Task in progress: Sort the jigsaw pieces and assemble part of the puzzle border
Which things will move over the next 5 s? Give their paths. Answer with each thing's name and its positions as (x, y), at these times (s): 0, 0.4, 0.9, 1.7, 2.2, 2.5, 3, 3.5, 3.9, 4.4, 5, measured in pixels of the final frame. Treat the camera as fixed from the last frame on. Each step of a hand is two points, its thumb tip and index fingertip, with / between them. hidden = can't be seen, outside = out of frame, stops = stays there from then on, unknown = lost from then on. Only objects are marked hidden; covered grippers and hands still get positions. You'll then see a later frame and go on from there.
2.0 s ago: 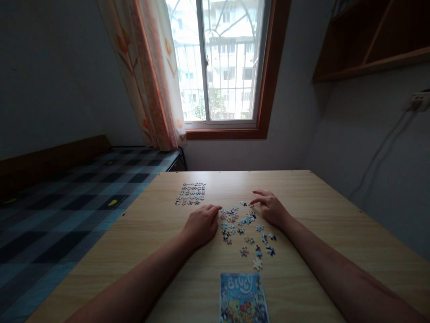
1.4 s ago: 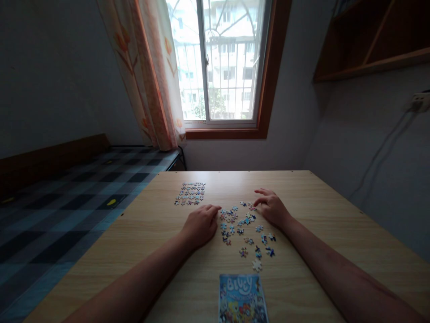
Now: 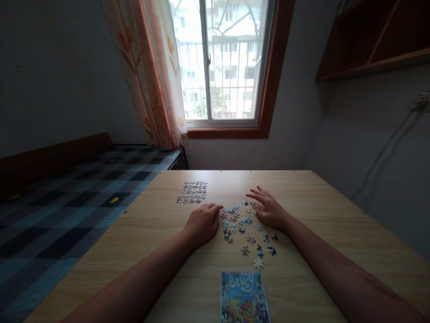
small multicolored jigsaw edge piece: (242, 230) (242, 230) (242, 230) (241, 231) (243, 227) (244, 228) (244, 227) (246, 228) (249, 231) (242, 206) (233, 214)
left hand: (217, 216)/(224, 209) (218, 215)/(224, 209) (224, 218)/(224, 209) (220, 210)/(221, 208) (219, 211)/(222, 208) (220, 211)/(222, 208) (219, 211)/(222, 208) (219, 211)/(222, 207) (219, 211)/(222, 207) (222, 211)/(226, 209) (231, 223)/(235, 221)
right hand: (258, 210)/(246, 196) (253, 212)/(245, 195) (246, 216)/(241, 195) (245, 233)/(239, 231) (246, 230)/(244, 227) (245, 230)/(245, 228) (245, 228)/(245, 228) (251, 228)/(246, 230) (252, 233)/(251, 232) (242, 210)/(240, 207) (235, 220)/(230, 210)

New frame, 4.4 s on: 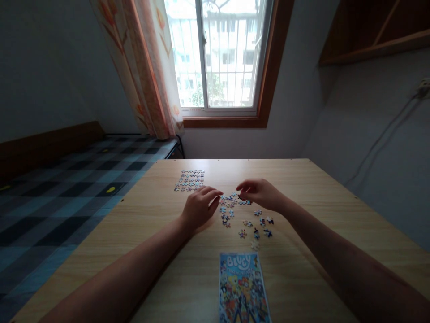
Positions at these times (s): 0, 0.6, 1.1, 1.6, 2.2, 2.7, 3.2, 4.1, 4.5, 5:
small multicolored jigsaw edge piece: (239, 193) (230, 200) (219, 197) (206, 197) (207, 199) (204, 191) (203, 191) stops
left hand: (219, 198)/(223, 196) (228, 208)/(232, 206) (219, 197)/(218, 200) (202, 200)/(201, 203) (205, 212)/(204, 200) (205, 204)/(202, 192) stops
right hand: (239, 196)/(237, 194) (232, 205)/(227, 197) (255, 179)/(251, 177) (265, 182)/(261, 181) (264, 185)/(259, 184) (262, 186)/(258, 185) stops

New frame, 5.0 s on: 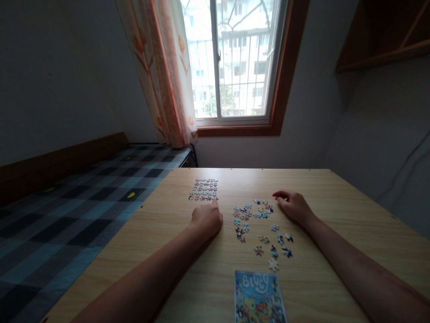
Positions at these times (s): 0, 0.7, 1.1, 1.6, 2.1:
left hand: (217, 213)/(214, 201) (233, 213)/(235, 210) (234, 214)/(236, 210) (231, 214)/(234, 213) (230, 215)/(235, 216)
right hand: (278, 198)/(273, 197) (265, 202)/(257, 200) (261, 203)/(252, 200) (261, 201)/(252, 200) (265, 198)/(256, 203)

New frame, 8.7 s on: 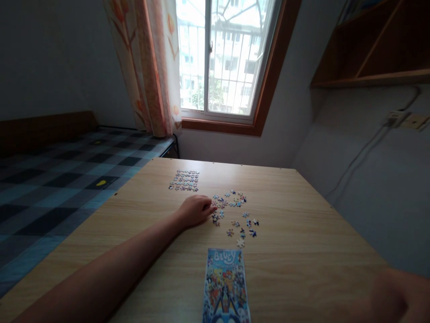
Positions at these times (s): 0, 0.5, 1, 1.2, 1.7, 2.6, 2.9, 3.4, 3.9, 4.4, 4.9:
dark blue and white jigsaw piece: (255, 222) (255, 222) (255, 222) (255, 222) (255, 221) (258, 225) (256, 225) (256, 222) (254, 222) (253, 221) (220, 210)
left hand: (215, 208)/(204, 213) (215, 208)/(203, 213) (215, 208)/(203, 213) (215, 208)/(203, 213) (215, 208)/(203, 213) (214, 208)/(203, 213) (213, 207)/(203, 213) (213, 207)/(203, 213) (212, 208)/(203, 213) (212, 208)/(204, 215) (219, 211)/(216, 209)

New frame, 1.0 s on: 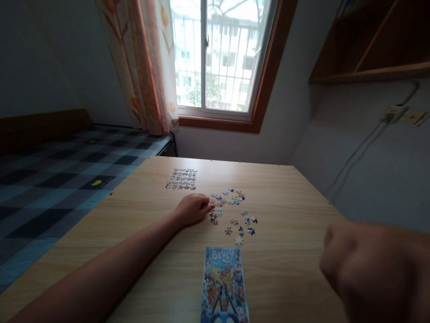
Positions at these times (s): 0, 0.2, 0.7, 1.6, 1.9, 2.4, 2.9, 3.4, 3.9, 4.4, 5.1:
dark blue and white jigsaw piece: (254, 220) (254, 220) (253, 219) (256, 222) (254, 222) (255, 219) (253, 220) (251, 218) (217, 208) (201, 194) (158, 181)
left hand: (213, 206)/(201, 211) (213, 207)/(201, 211) (213, 206)/(201, 211) (212, 206)/(201, 211) (211, 206)/(201, 211) (211, 206)/(201, 212) (210, 206)/(201, 212) (210, 207)/(201, 213) (216, 209)/(214, 207) (203, 191)/(203, 193) (157, 182)/(156, 183)

